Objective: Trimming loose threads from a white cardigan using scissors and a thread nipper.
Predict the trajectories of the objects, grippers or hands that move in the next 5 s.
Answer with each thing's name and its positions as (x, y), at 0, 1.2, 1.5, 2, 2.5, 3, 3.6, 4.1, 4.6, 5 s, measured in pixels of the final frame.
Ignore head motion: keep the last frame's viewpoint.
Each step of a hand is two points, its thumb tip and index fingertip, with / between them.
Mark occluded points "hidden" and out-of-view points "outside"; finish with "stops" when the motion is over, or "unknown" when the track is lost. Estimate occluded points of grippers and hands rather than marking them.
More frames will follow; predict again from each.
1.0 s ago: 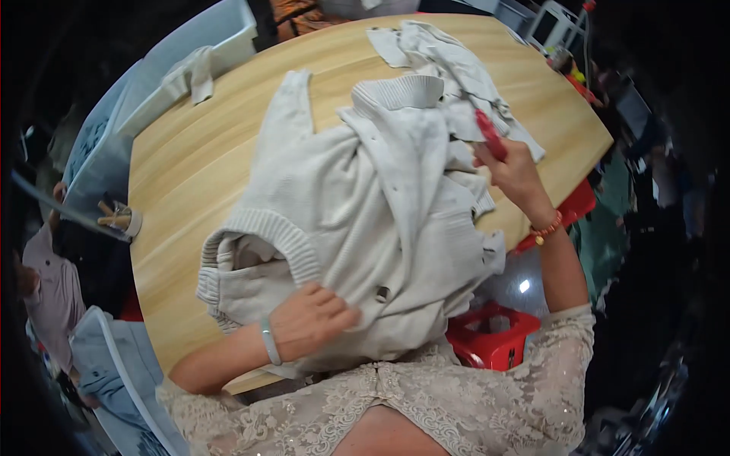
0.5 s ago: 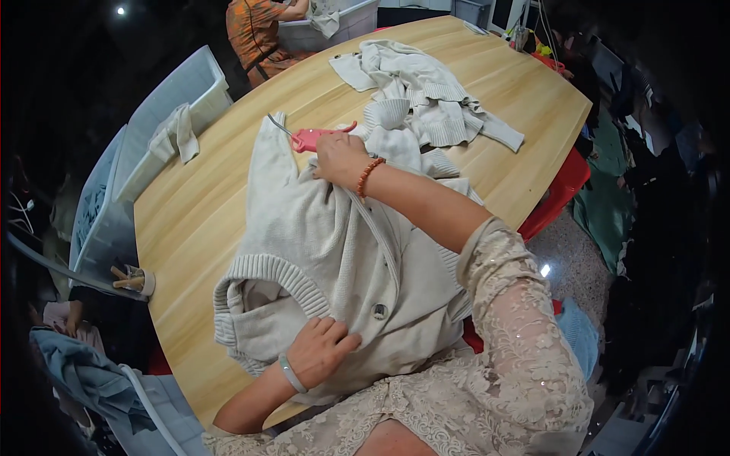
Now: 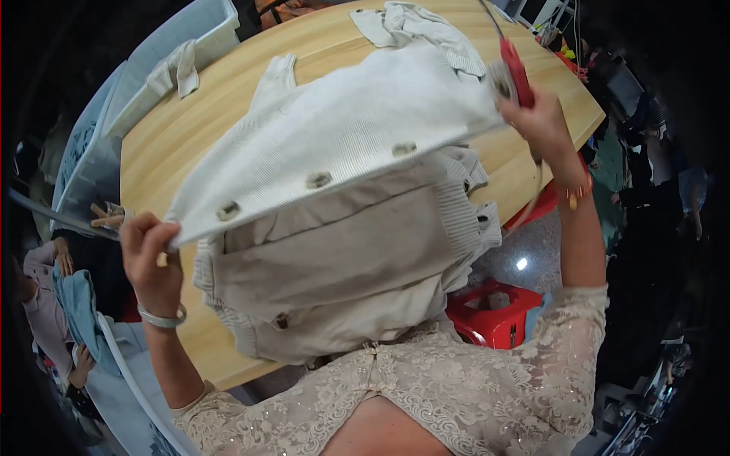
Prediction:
white buttoned cardigan: (342, 154) (347, 200) (363, 191) (362, 188) (385, 179) (403, 164) (407, 159) (392, 155) (401, 154) (392, 160)
red-handled tool with long metal shaft: (516, 71) (373, 298) (418, 283) (444, 278) (483, 275) (511, 268) (517, 280) (533, 270) (534, 265) (466, 317)
left hand: (174, 244)/(176, 231) (248, 285)/(247, 273) (310, 264)/(306, 245) (355, 252)/(355, 235) (406, 238)/(414, 220) (451, 214)/(460, 198) (480, 206)/(480, 198) (479, 215)/(480, 200) (478, 205)/(479, 204) (475, 195)/(474, 197)
right hand: (496, 106)/(498, 106) (396, 309)/(385, 288) (435, 297)/(428, 277) (459, 294)/(451, 272) (491, 286)/(490, 265) (515, 278)/(517, 259) (518, 293)/(522, 273) (532, 281)/(535, 267) (533, 283)/(537, 268) (479, 328)/(474, 311)

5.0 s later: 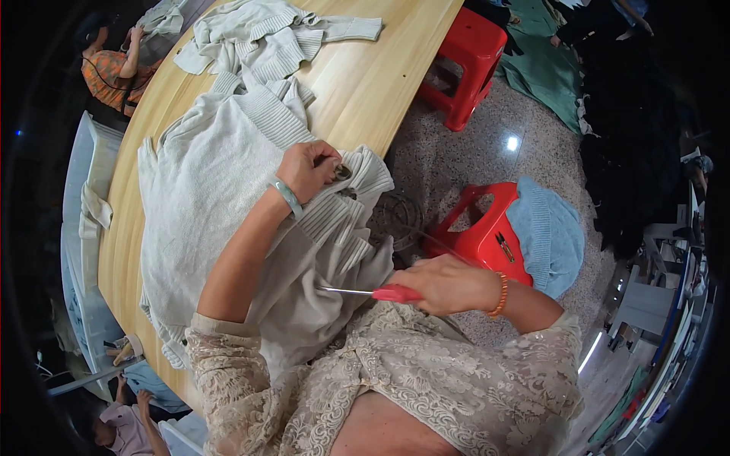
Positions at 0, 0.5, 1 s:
white buttoned cardigan: (228, 199) (223, 211) (231, 217)
red-handled tool with long metal shaft: (391, 294) (408, 296) (377, 324)
left hand: (334, 161)/(337, 162) (326, 158)/(329, 146) (347, 169)/(352, 162)
right hand: (413, 298)/(398, 282) (428, 300)/(411, 282) (405, 318)/(383, 307)

